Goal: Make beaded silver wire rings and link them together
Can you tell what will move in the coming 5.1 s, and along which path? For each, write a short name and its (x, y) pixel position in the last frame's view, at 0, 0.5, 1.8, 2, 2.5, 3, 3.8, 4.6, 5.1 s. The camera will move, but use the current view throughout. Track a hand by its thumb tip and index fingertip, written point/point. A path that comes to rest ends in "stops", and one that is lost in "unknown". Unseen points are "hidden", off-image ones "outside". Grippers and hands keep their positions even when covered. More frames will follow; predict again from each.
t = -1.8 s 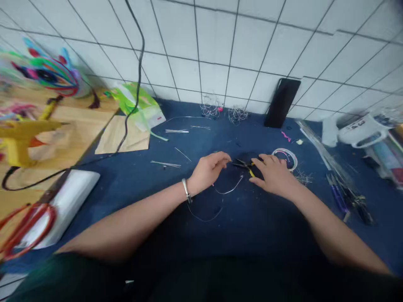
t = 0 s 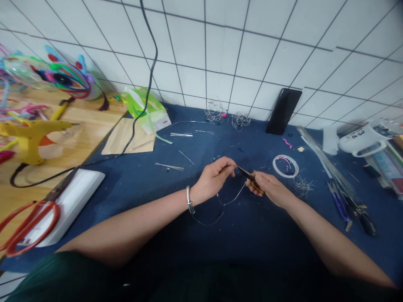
silver wire with pink bead: (232, 197) (237, 193) (238, 190) (238, 189) (238, 190) (239, 192) (240, 188) (239, 188) (236, 194)
left hand: (232, 167)/(236, 170) (233, 169)/(235, 172) (225, 167)/(231, 165) (223, 167)/(229, 164) (234, 178)/(239, 181) (236, 179)/(239, 184) (240, 178)/(239, 183) (240, 170)/(235, 181) (240, 175)/(233, 182)
right hand: (256, 176)/(248, 185) (255, 177)/(251, 182) (255, 176)/(250, 177) (256, 178)/(248, 184) (248, 183)/(244, 181) (247, 183)/(243, 181) (247, 182)/(245, 179) (248, 184)/(242, 176) (244, 184)/(238, 183)

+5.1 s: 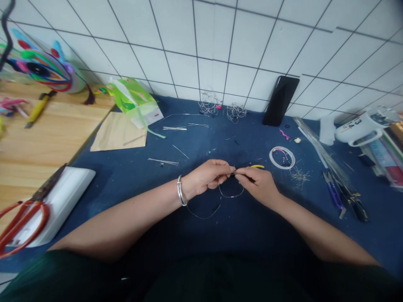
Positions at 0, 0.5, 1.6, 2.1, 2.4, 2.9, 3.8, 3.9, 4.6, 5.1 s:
silver wire with pink bead: (232, 186) (236, 186) (238, 184) (238, 187) (239, 188) (239, 187) (235, 186) (234, 183) (237, 177) (239, 179)
left hand: (236, 168)/(228, 175) (234, 166)/(234, 173) (234, 167)/(237, 169) (237, 170)/(238, 172) (237, 172)/(238, 172) (236, 174)/(239, 172) (235, 168)/(234, 175) (234, 167)/(233, 174) (231, 163)/(234, 167) (234, 164)/(234, 169)
right hand: (240, 176)/(233, 175) (245, 174)/(238, 175) (246, 173)/(240, 174) (246, 176)/(241, 171) (246, 176)/(242, 170) (246, 179)/(239, 171) (246, 175)/(240, 174) (249, 173)/(243, 169) (252, 173)/(251, 167) (250, 175)/(249, 167)

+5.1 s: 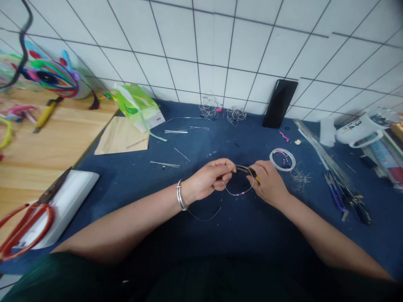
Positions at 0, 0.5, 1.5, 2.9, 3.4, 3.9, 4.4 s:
silver wire with pink bead: (239, 181) (240, 185) (241, 187) stops
left hand: (233, 166)/(234, 172) (235, 172)/(235, 176) stops
right hand: (250, 177)/(249, 169) (250, 177)/(250, 170) (249, 179)/(250, 175) (248, 180)/(247, 175) (249, 181)/(247, 176) (249, 181)/(248, 177) (248, 181)/(249, 181)

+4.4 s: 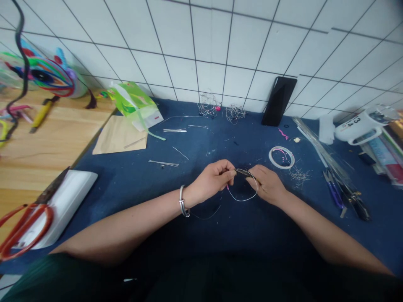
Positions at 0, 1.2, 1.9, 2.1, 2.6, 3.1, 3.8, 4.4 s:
yellow-handled needle-nose pliers: (250, 174) (243, 177) (242, 178) (242, 179) (242, 180) (242, 180) (242, 181) (242, 175)
silver wire with pink bead: (242, 186) (224, 184) (224, 187) (224, 187) (220, 186) (219, 185) (219, 186) (222, 187)
left hand: (236, 172)/(235, 176) (226, 176)/(228, 179) (227, 178)/(229, 183) (227, 179)/(228, 183) (227, 181)/(228, 185) (228, 180)/(228, 185) (227, 181)/(228, 186) (225, 175)/(226, 180)
right hand: (248, 179)/(249, 179) (244, 181)/(245, 176) (243, 183)/(244, 178) (243, 184)/(244, 179) (243, 185)/(244, 180) (244, 185)/(244, 179) (244, 187)/(244, 182) (244, 180)/(246, 176)

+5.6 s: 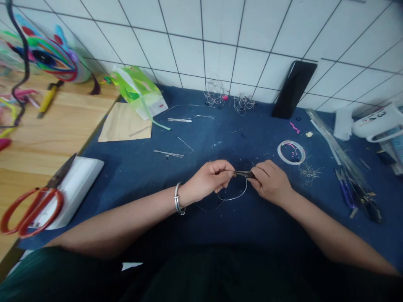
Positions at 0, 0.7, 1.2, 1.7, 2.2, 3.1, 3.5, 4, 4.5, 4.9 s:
silver wire with pink bead: (232, 187) (234, 180) (230, 184) (231, 184) (229, 185) (227, 183) stops
left hand: (234, 173)/(234, 178) (233, 171)/(232, 176) (233, 172)/(233, 177) (234, 173)/(234, 178) (233, 175)/(234, 180) (235, 175)/(235, 180) (226, 167)/(229, 171) (222, 168)/(226, 169) (224, 170)/(228, 171) (225, 173)/(226, 174)

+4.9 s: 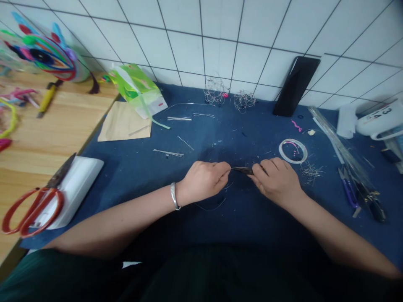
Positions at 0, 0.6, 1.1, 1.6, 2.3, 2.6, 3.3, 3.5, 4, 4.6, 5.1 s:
silver wire with pink bead: (226, 182) (227, 182) (227, 182) (228, 180) (228, 180) (228, 180) (229, 180) (229, 177) (228, 178) (226, 179) (225, 169)
left hand: (225, 172)/(226, 174) (225, 176)/(225, 177) (226, 173)/(228, 177) (230, 169)/(232, 175) (226, 174)/(229, 176) (227, 175)/(229, 176) (228, 173)/(230, 174) (231, 168)/(231, 170) (229, 165)/(228, 169) (230, 167)/(228, 171) (224, 157)/(223, 162)
right hand: (253, 177)/(255, 169) (253, 178)/(257, 173) (253, 178)/(259, 175) (255, 177)/(261, 172) (256, 176)/(261, 173) (255, 177)/(260, 173) (254, 178)/(261, 177) (255, 176)/(262, 175) (252, 175)/(259, 175) (253, 175)/(259, 174) (250, 173)/(250, 163)

